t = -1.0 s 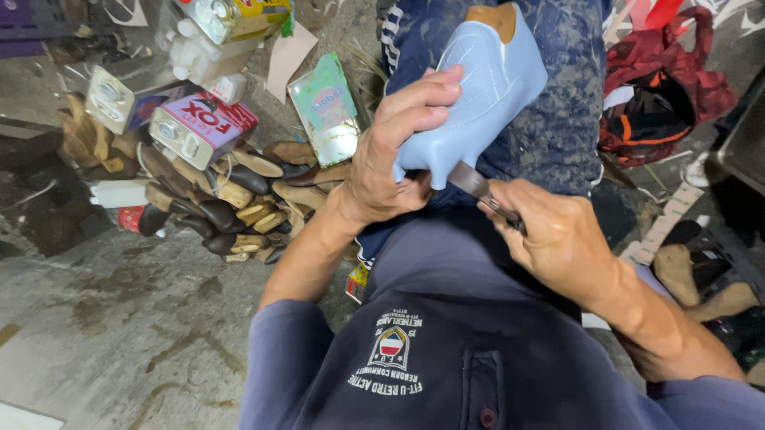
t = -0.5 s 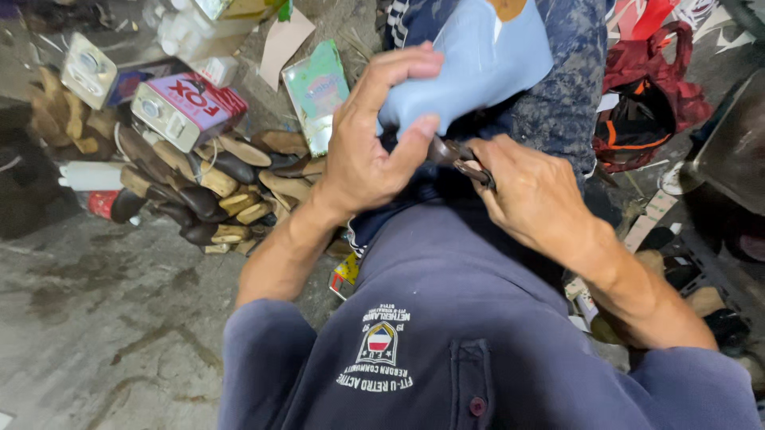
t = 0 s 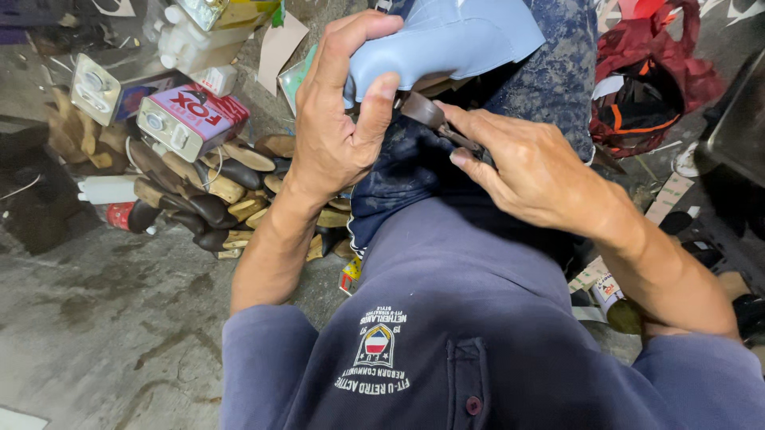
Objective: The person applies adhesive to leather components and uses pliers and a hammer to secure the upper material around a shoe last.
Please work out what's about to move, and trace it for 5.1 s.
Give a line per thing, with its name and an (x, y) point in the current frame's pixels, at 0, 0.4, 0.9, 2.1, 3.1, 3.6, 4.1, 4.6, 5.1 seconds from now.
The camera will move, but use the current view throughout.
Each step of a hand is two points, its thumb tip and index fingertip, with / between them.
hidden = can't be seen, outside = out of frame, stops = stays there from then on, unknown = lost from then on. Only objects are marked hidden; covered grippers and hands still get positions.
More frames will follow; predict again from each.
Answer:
light blue leather shoe on a wooden last: (442, 45) (455, 49) (446, 55) (437, 68) (445, 89) (487, 97) (490, 92) (492, 88) (488, 84)
metal pincer pliers with black handles: (460, 139) (482, 137) (483, 127) (475, 129) (458, 148) (550, 189) stops
cobbler's hammer with wooden handle: hidden hidden hidden hidden hidden hidden hidden (657, 120) (557, 104)
left hand: (387, 77)/(390, 25) (402, 86)/(404, 32) (400, 82)/(401, 39) (405, 85)/(392, 54) (416, 113)/(405, 76) (447, 75)/(446, 57) (454, 66)/(455, 52) (456, 105)/(451, 52) (461, 100)/(453, 43)
right hand: (457, 159)/(446, 110) (496, 159)/(476, 124) (506, 128)/(490, 120) (471, 128)/(471, 122) (446, 155)/(455, 166) unknown

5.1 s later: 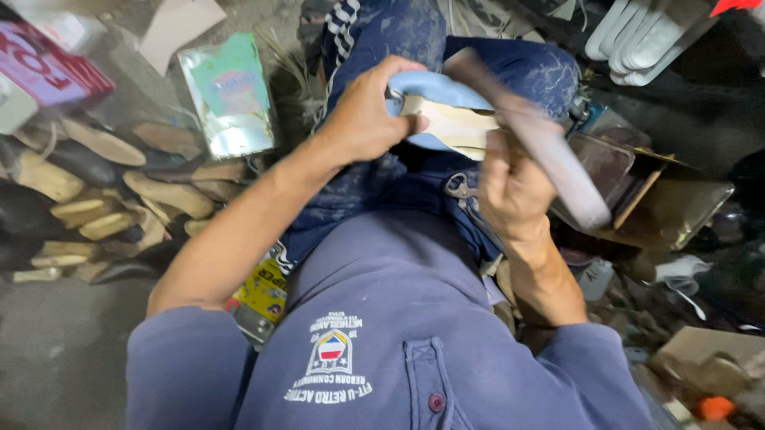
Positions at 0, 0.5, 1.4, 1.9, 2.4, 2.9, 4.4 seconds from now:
light blue leather shoe on a wooden last: (447, 113) (456, 105) (491, 94) (487, 85) (478, 91) (506, 103) (443, 96)
cobbler's hammer with wooden handle: (524, 141) (488, 135) (572, 179) (596, 120) (567, 111) (574, 183) hidden
left hand: (422, 122)/(421, 70) (421, 123)/(417, 64) (459, 129)/(450, 73) (462, 125)/(455, 85) (463, 123)/(456, 84) (469, 126)/(464, 86) (410, 79)/(468, 59)
right hand: (492, 139)/(480, 128) (473, 138)/(467, 110) (560, 180)/(546, 174) (570, 110)/(581, 79) (546, 117)/(547, 141) (552, 172)/(553, 164) unknown

